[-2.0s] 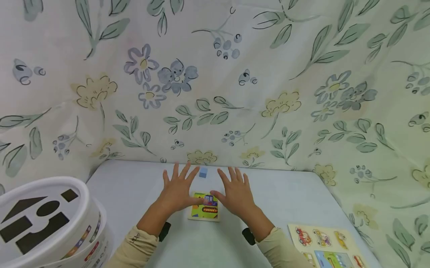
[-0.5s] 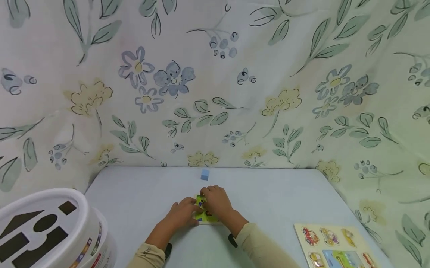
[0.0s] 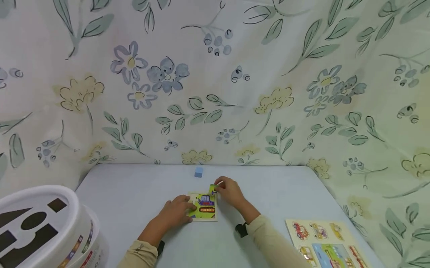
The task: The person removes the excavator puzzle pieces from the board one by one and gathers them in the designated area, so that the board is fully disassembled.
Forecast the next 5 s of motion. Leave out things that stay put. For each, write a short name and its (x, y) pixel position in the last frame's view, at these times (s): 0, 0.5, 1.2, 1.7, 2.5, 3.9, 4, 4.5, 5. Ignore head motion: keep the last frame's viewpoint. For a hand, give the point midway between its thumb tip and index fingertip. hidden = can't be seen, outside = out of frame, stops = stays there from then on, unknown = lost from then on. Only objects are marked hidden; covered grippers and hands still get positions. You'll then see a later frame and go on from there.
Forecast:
green top-left corner puzzle piece: (213, 190) (222, 197) stops
top-middle puzzle piece with cab window: (204, 198) (204, 198) (201, 196) (213, 189) (226, 193) (232, 198) stops
green top-right corner puzzle piece: (212, 199) (212, 199) (212, 199) (212, 199) (212, 199) (241, 197) stops
right hand: (213, 188) (223, 194) (198, 198) (213, 188) (218, 195) (241, 195) (240, 193) (195, 204) (200, 198)

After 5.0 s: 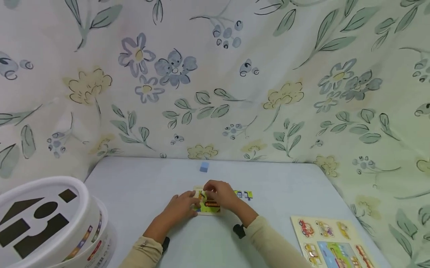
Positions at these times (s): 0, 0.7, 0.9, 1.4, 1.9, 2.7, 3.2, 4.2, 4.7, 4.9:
green middle-left edge puzzle piece: (204, 196) (227, 203) (227, 203) hidden hidden (228, 203) stops
purple and red center puzzle piece: (208, 201) (208, 201) (208, 201) (208, 198) (209, 198) (241, 204) (239, 204) hidden hidden hidden
right hand: (206, 194) (229, 201) (227, 201) (208, 200) (205, 200) (240, 206) (238, 205) (213, 202) stops

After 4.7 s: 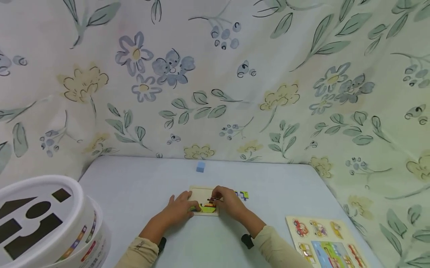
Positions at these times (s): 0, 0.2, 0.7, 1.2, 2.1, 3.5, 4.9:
purple and red middle-right puzzle piece: (212, 200) (212, 201) (245, 201) (245, 203) stops
green bottom-left corner puzzle piece: (196, 209) (196, 209) (196, 209) (196, 209) (193, 206) (225, 215) (227, 219)
left hand: (196, 215) (195, 215) (195, 215) (195, 215) (192, 206) stops
right hand: (212, 201) (212, 200) (244, 202) (244, 204) (195, 206) (225, 210) (204, 209)

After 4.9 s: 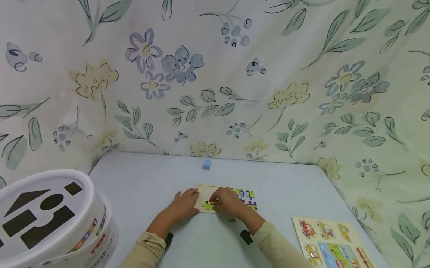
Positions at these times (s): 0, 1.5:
green bottom-middle puzzle piece with track: (208, 206) (244, 217)
right hand: (210, 207) (246, 214)

